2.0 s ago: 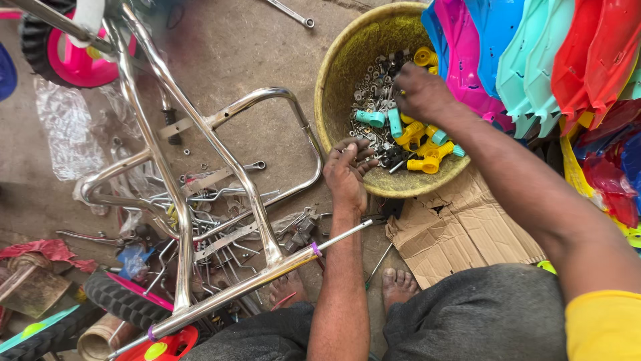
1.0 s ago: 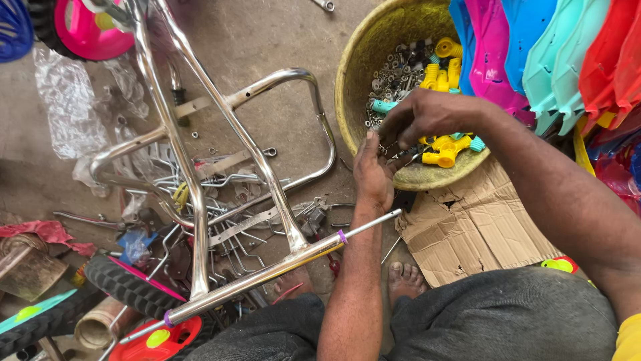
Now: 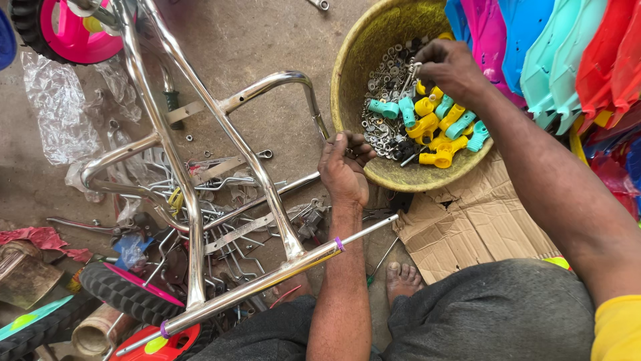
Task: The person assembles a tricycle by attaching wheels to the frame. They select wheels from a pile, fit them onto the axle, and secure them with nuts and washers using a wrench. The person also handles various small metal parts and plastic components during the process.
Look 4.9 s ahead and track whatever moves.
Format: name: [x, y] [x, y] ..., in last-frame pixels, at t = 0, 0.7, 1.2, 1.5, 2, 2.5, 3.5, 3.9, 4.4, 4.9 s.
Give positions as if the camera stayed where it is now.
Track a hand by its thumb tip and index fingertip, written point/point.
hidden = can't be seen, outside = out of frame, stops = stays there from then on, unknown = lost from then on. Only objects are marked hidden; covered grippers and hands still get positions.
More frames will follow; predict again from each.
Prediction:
handful of small metal nuts and washers: [354, 152] [366, 149] [349, 150] [354, 152] [339, 156] [336, 156] [337, 159] [337, 158] [341, 157] [343, 162]
left hand: [340, 136]/[348, 135] [365, 134]/[369, 128] [328, 134]/[342, 130] [332, 132]/[350, 132] [321, 137]/[331, 139] [317, 138]/[328, 138] [322, 139]/[327, 140] [320, 140]/[327, 139] [323, 137]/[330, 138] [330, 141]/[334, 140]
right hand: [420, 71]/[419, 66] [417, 91]/[393, 96] [410, 107]/[400, 94] [393, 105]/[388, 91] [372, 126]/[374, 128] [373, 128]/[375, 123] [377, 116]/[366, 98] [375, 113]/[376, 101] [407, 104]/[404, 97] [376, 120]/[371, 115]

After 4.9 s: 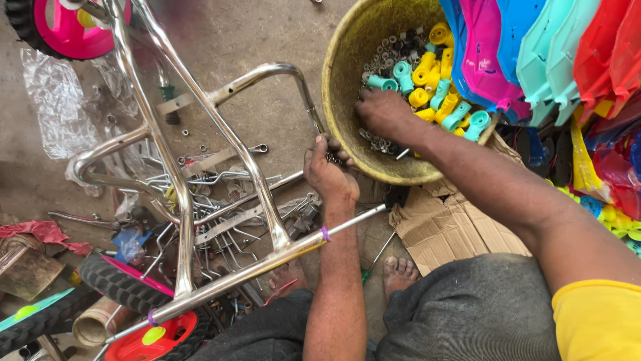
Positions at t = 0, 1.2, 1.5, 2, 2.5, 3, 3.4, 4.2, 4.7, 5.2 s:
handful of small metal nuts and washers: [335, 157] [336, 155] [338, 154] [342, 154] [370, 162] [341, 186] [341, 193] [340, 204] stops
small black plastic spacer: hidden hidden hidden hidden hidden hidden hidden [414, 143] [372, 210] hidden
left hand: [320, 137]/[325, 136] [324, 135]/[328, 134] [324, 135]/[329, 134] [330, 134]/[335, 132] [347, 137]/[378, 136] [336, 158]/[341, 168] [343, 186]/[342, 183] [318, 182]/[318, 180] [352, 179]/[378, 176] [291, 187]/[304, 187]
right hand: [369, 115]/[364, 110] [405, 71]/[403, 67] [395, 63]/[401, 60] [407, 58]/[411, 63] [381, 168]/[366, 153] [419, 137]/[412, 131] [393, 167]/[383, 157] [420, 148]/[413, 138] [390, 218]/[367, 205] [352, 201]/[345, 195]

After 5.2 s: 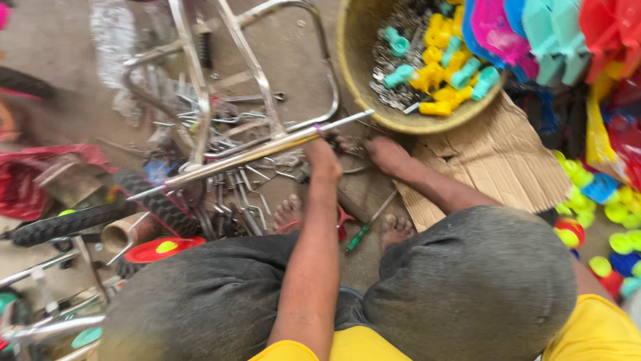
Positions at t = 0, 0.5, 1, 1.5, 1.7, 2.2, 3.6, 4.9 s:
left hand: [316, 130]/[329, 131] [342, 114]/[346, 113] [357, 149]/[369, 148] [340, 129]/[361, 127] [360, 130]/[368, 129] [357, 128]/[361, 131] [343, 130]/[343, 132] [373, 119]/[369, 122]
right hand: [371, 157]/[365, 151] [350, 153]/[349, 143] [461, 93]/[445, 64] [528, 104]/[536, 88] [440, 111]/[447, 97] [425, 114]/[427, 103] [363, 157]/[365, 152] [415, 114]/[411, 104]

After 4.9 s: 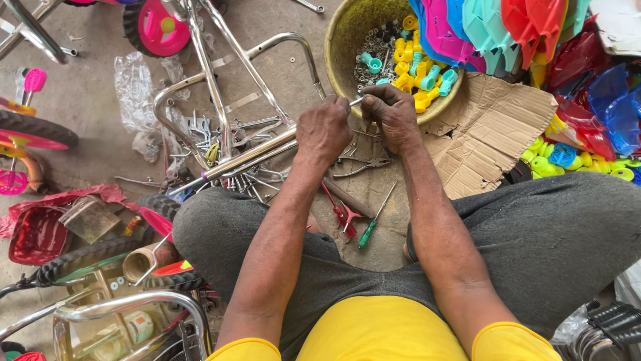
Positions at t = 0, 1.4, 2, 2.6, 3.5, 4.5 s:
white woven sack: hidden hidden outside outside outside [580, 316]
left hand: [341, 112]/[339, 116] [239, 160]/[216, 171] [308, 100]/[292, 81] outside outside outside
right hand: [365, 98]/[362, 94] [344, 109]/[341, 107] [417, 75]/[404, 82] outside unknown

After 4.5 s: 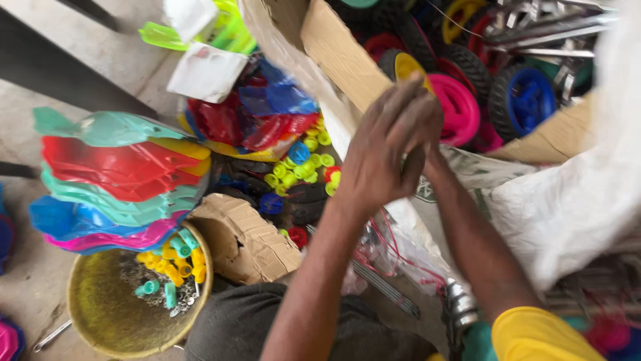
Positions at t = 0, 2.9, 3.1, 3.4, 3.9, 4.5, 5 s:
yellow wheel with black tyre: [406, 72] [341, 129] [340, 128] [352, 131] [224, 234] outside outside
teal wheel with black tyre: hidden [371, 111] [369, 109] [309, 171] stops
left hand: [422, 143]/[424, 92] [346, 141]/[327, 147] [347, 140]/[327, 147] [359, 138]/[337, 147] [227, 246]/[209, 237] outside outside

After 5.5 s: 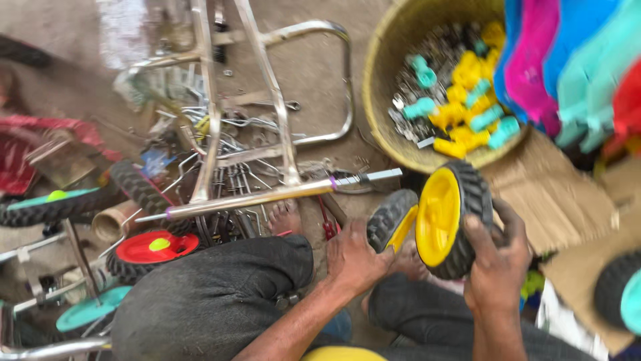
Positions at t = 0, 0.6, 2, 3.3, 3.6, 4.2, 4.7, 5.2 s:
yellow wheel with black tyre: [393, 223] outside outside outside hidden outside [436, 350] [460, 353]
yellow wheel with black tyre: [453, 219] outside outside outside [622, 314] [533, 261] [505, 254] [490, 261]
left hand: [391, 252]/[367, 222] [530, 289]/[498, 259] outside/[509, 327] outside/[474, 323] outside outside/[440, 337] [431, 318]/[421, 300] [396, 267]/[365, 246]
right hand: [470, 222]/[489, 201] outside outside outside outside [575, 290]/[561, 236] [533, 279]/[534, 228] [508, 287]/[512, 230]

